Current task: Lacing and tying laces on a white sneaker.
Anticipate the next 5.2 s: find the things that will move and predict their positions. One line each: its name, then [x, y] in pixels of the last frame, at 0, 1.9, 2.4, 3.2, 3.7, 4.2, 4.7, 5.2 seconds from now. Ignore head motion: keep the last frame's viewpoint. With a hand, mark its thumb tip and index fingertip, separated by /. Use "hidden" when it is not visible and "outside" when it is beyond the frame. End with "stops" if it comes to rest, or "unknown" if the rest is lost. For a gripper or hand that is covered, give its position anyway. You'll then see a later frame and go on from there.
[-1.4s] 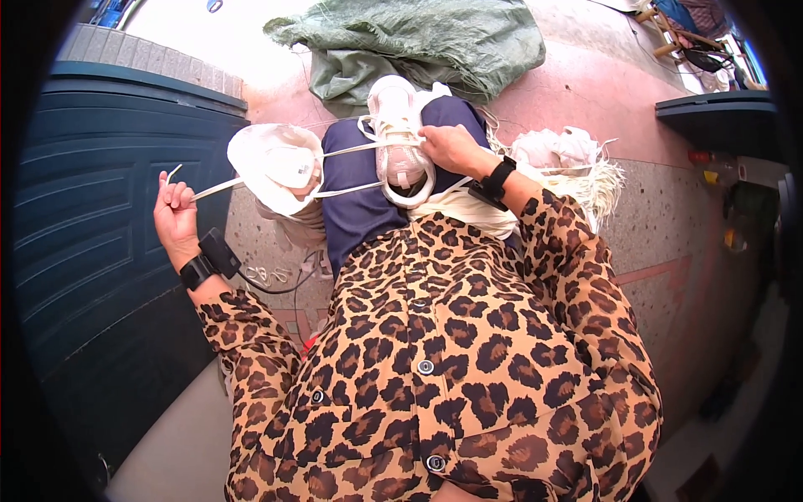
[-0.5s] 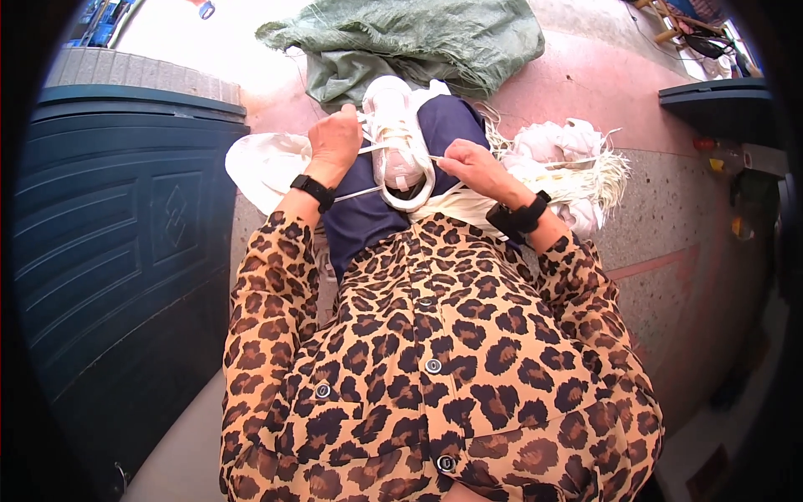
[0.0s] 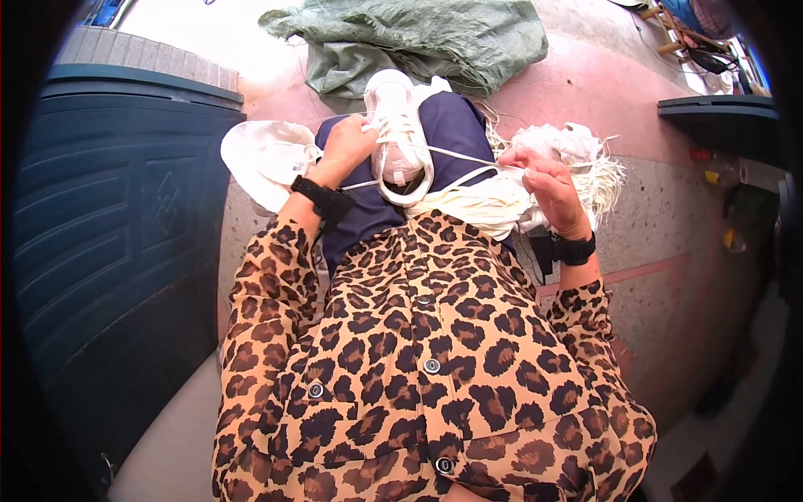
white shoelace: [397, 132] [399, 133] [399, 132] [418, 133] [428, 129] [406, 114] [442, 133] [406, 132]
left hand: [373, 127]/[366, 127] [373, 150]/[371, 150] [383, 151]/[380, 151] [412, 138]/[403, 133] [429, 121]/[429, 115] [414, 94]/[409, 81] [428, 113]/[423, 110] [389, 129]/[385, 126]
right hand: [530, 173]/[530, 193] [427, 143]/[431, 140] [424, 143]/[426, 143] [431, 144]/[433, 143] [431, 146]/[431, 146] [418, 146]/[421, 145] [642, 58]/[622, 46] [461, 67]/[451, 73]

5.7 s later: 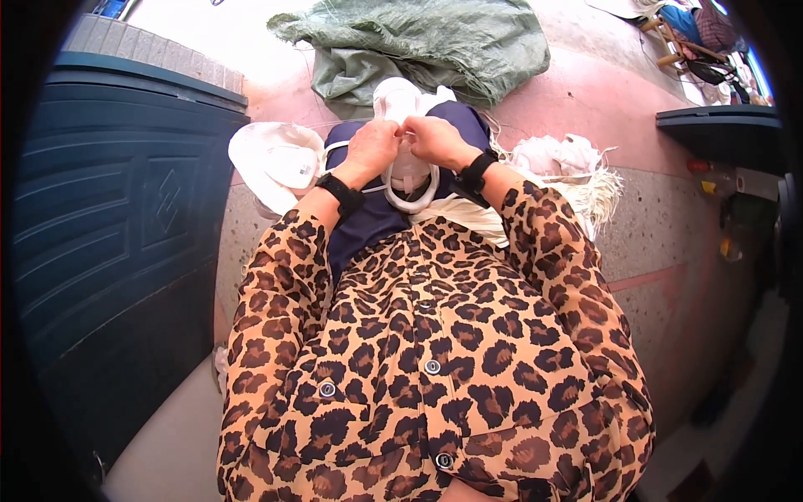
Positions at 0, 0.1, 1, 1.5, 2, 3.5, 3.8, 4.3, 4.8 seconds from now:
white shoelace: [403, 134] [403, 134] [408, 134] [402, 137] [397, 136] [401, 143] [405, 140] [425, 142] [405, 141]
left hand: [397, 138]/[394, 134] [399, 138]/[398, 135] [407, 143]/[403, 142] [392, 125]/[388, 127] [378, 144]/[375, 140] [341, 126]/[345, 144] [379, 123]/[385, 142] [429, 139]/[430, 126] [273, 95]/[276, 100]
right hand: [413, 140]/[408, 132] [413, 140]/[409, 129] [409, 141]/[403, 138] [418, 134]/[410, 123] [408, 134]/[403, 121] [420, 167]/[421, 169] [552, 91]/[545, 110] [567, 69]/[560, 103] [514, 79]/[504, 81]

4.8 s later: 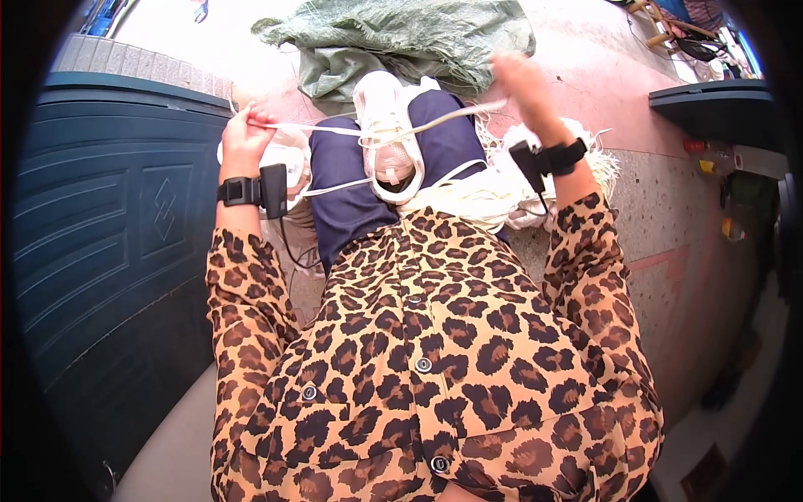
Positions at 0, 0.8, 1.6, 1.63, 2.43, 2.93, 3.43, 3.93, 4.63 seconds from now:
white shoelace: [389, 133] [385, 140] [384, 138] [384, 138] [388, 134] [388, 116] [385, 135] stops
white sneaker: [281, 161] [281, 161] [281, 161] [281, 161] [281, 161] [281, 161] [281, 161] [253, 172] [283, 139]
left hand: [256, 98]/[259, 102] [361, 158]/[356, 164] [358, 154]/[353, 154] [359, 154]/[354, 154] [382, 161]/[378, 157] [385, 92]/[381, 99] [232, 155]/[212, 147] [242, 156]/[237, 162] [247, 146]/[255, 139]
right hand: [492, 62]/[481, 64] [412, 149]/[414, 147] [416, 144]/[423, 142] [416, 144]/[423, 142] [417, 151]/[419, 152] [386, 84]/[390, 88] [462, 179]/[453, 170] [610, 59]/[608, 60] [300, 164]/[301, 155]

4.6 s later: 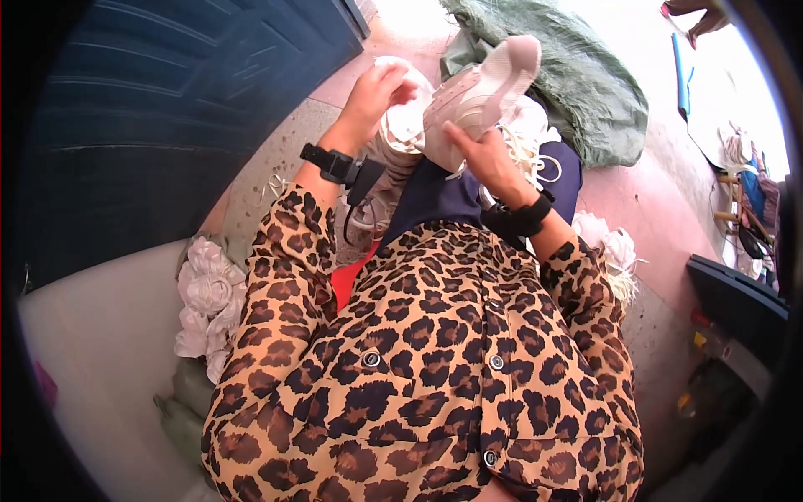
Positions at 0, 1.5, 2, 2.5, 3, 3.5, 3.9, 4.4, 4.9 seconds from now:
white sneaker: [479, 98] [512, 155] [519, 145] [519, 142] [515, 150] [521, 153] [520, 154] [515, 160] [514, 159]
white shoelace: hidden hidden hidden hidden hidden [582, 185] [557, 150] [527, 139] [524, 137]
left hand: [406, 73]/[413, 73] [468, 208]/[475, 190] [487, 192]/[499, 187] [504, 175]/[510, 170] [492, 158]/[486, 143] [496, 178]/[504, 171] [495, 195]/[506, 191] [520, 140]/[513, 135] [520, 138]/[513, 134]
right hand: [447, 125]/[446, 118] [505, 180]/[492, 176] [542, 169]/[539, 178] [524, 174]/[534, 176] [519, 182]/[527, 182] [595, 144]/[586, 139] [541, 141]/[535, 142] [535, 145]/[533, 147] [531, 142]/[524, 148]

